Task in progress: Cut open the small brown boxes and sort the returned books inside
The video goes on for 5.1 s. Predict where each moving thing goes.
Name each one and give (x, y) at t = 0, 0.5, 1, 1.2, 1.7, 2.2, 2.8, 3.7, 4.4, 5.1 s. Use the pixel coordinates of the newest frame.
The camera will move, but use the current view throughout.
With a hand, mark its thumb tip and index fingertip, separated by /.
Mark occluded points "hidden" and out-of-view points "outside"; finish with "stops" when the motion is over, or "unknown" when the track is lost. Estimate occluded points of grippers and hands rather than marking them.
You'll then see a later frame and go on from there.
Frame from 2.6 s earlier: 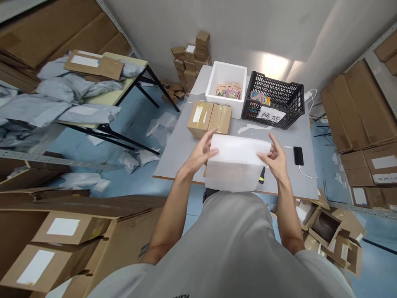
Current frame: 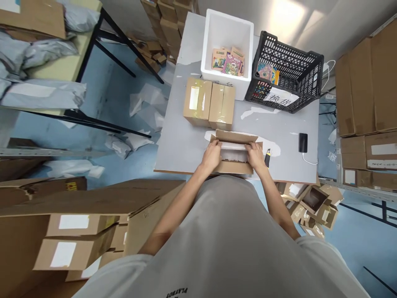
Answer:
opened small brown box: (234, 154) (234, 154) (252, 159) (265, 177) (306, 240) (351, 271) outside hidden hidden hidden
left hand: (219, 152)/(223, 144) (204, 141)/(208, 145) unknown
right hand: (249, 152)/(243, 147) (263, 149)/(256, 150) (267, 156)/(256, 157) (275, 164)/(260, 164) (304, 206)/(288, 194) (333, 247)/(316, 232) (396, 280)/(378, 265) (338, 217)/(326, 206) (262, 194)/(255, 184) (212, 140)/(216, 128)

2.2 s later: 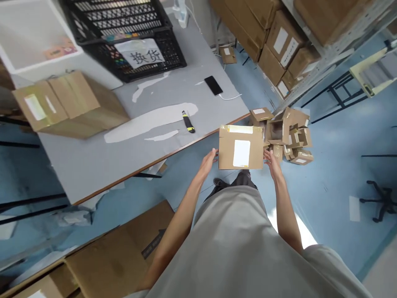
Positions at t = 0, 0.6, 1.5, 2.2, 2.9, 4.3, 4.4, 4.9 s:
opened small brown box: (241, 147) (333, 123) hidden hidden hidden hidden hidden hidden
taped small brown box with white label: (42, 109) (42, 109) (42, 109) (42, 109) (42, 109) (60, 163) (80, 164) (130, 148)
left hand: (214, 147)/(221, 150) (306, 133)/(302, 138) (237, 145)/(237, 142) (122, 164)/(119, 158) (42, 137)/(34, 134) (61, 176)/(34, 173) (81, 183)/(61, 177) (111, 172)/(110, 157)
right hand: (271, 149)/(262, 150) (346, 137)/(334, 138) (255, 119)/(249, 121) (119, 144)/(131, 143) (52, 133)/(66, 121) (91, 136)/(104, 123) (104, 144)/(120, 131) (140, 150)/(148, 140)

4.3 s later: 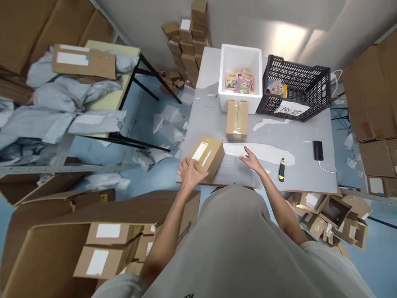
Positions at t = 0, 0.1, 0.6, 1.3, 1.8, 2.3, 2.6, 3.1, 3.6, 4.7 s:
taped small brown box with white label: (206, 159) (216, 167) (244, 172) (240, 168) (236, 168) (237, 168) (236, 170) (235, 172) (237, 168) (237, 167)
left hand: (207, 172)/(198, 163) (213, 186)/(208, 174) (229, 185)/(234, 175) (228, 179)/(226, 174) (215, 172)/(218, 173) (221, 180)/(219, 173) (218, 168)/(217, 165) (215, 175)/(214, 169) (223, 181)/(221, 175) (221, 181)/(219, 175)
right hand: (237, 156)/(241, 145) (240, 166)/(244, 154) (256, 183)/(258, 173) (255, 180)/(255, 175) (256, 175)/(255, 174) (251, 182)/(250, 178) (254, 173)/(254, 172) (255, 178)/(254, 176) (250, 180)/(250, 174) (250, 180)/(250, 180)

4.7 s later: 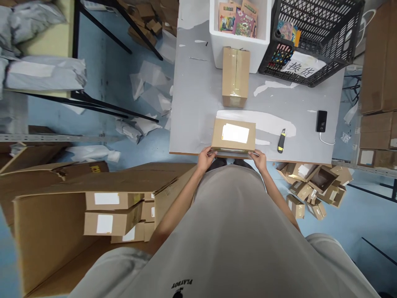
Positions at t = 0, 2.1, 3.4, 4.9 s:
taped small brown box with white label: (234, 137) (236, 134) (249, 131) (246, 134)
left hand: (217, 151)/(215, 145) (221, 138)/(220, 135) (238, 142)/(237, 133) (227, 139)/(228, 135)

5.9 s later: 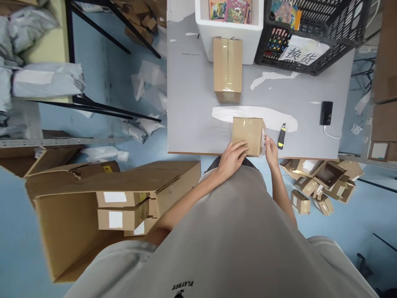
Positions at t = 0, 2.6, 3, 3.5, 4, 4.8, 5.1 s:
taped small brown box with white label: (248, 136) (223, 138) (223, 138) (223, 138) (225, 136) (233, 135) (234, 136)
taped small brown box: (228, 70) (226, 74) (246, 76) (256, 72) stops
black and yellow utility knife: (282, 137) (282, 137) (282, 137) (282, 137) (276, 136) (209, 135) (195, 137)
left hand: (243, 152)/(249, 146) (216, 92)/(215, 85) (233, 97)/(235, 90) (226, 102)/(217, 92) (207, 130)/(195, 120) (205, 146)/(208, 126) (206, 148)/(210, 127)
right hand: (266, 138)/(262, 135) (234, 85)/(238, 88) (254, 93)/(252, 95) (277, 117)/(285, 118) (278, 131)/(281, 130) (221, 135)/(230, 138) (209, 137)/(218, 138)

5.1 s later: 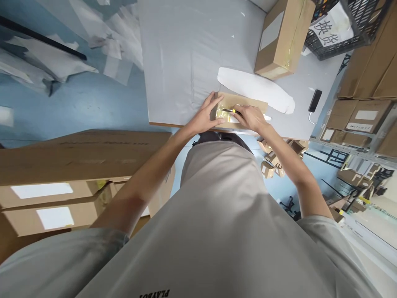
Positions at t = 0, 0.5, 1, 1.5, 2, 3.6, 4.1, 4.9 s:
taped small brown box with white label: (241, 112) (241, 112) (241, 112) (240, 111) (232, 111) (264, 108) (271, 108) (271, 107)
black and yellow utility knife: (236, 113) (234, 111) (234, 111) (246, 112) (305, 123) (300, 109) (296, 122) (279, 123)
right hand: (229, 112)/(232, 113) (226, 111)/(230, 111) (225, 110)/(229, 109) (240, 112)/(237, 111) (290, 122)/(290, 123) (290, 109)/(292, 104) (289, 123)/(287, 115) (277, 124)/(270, 120)

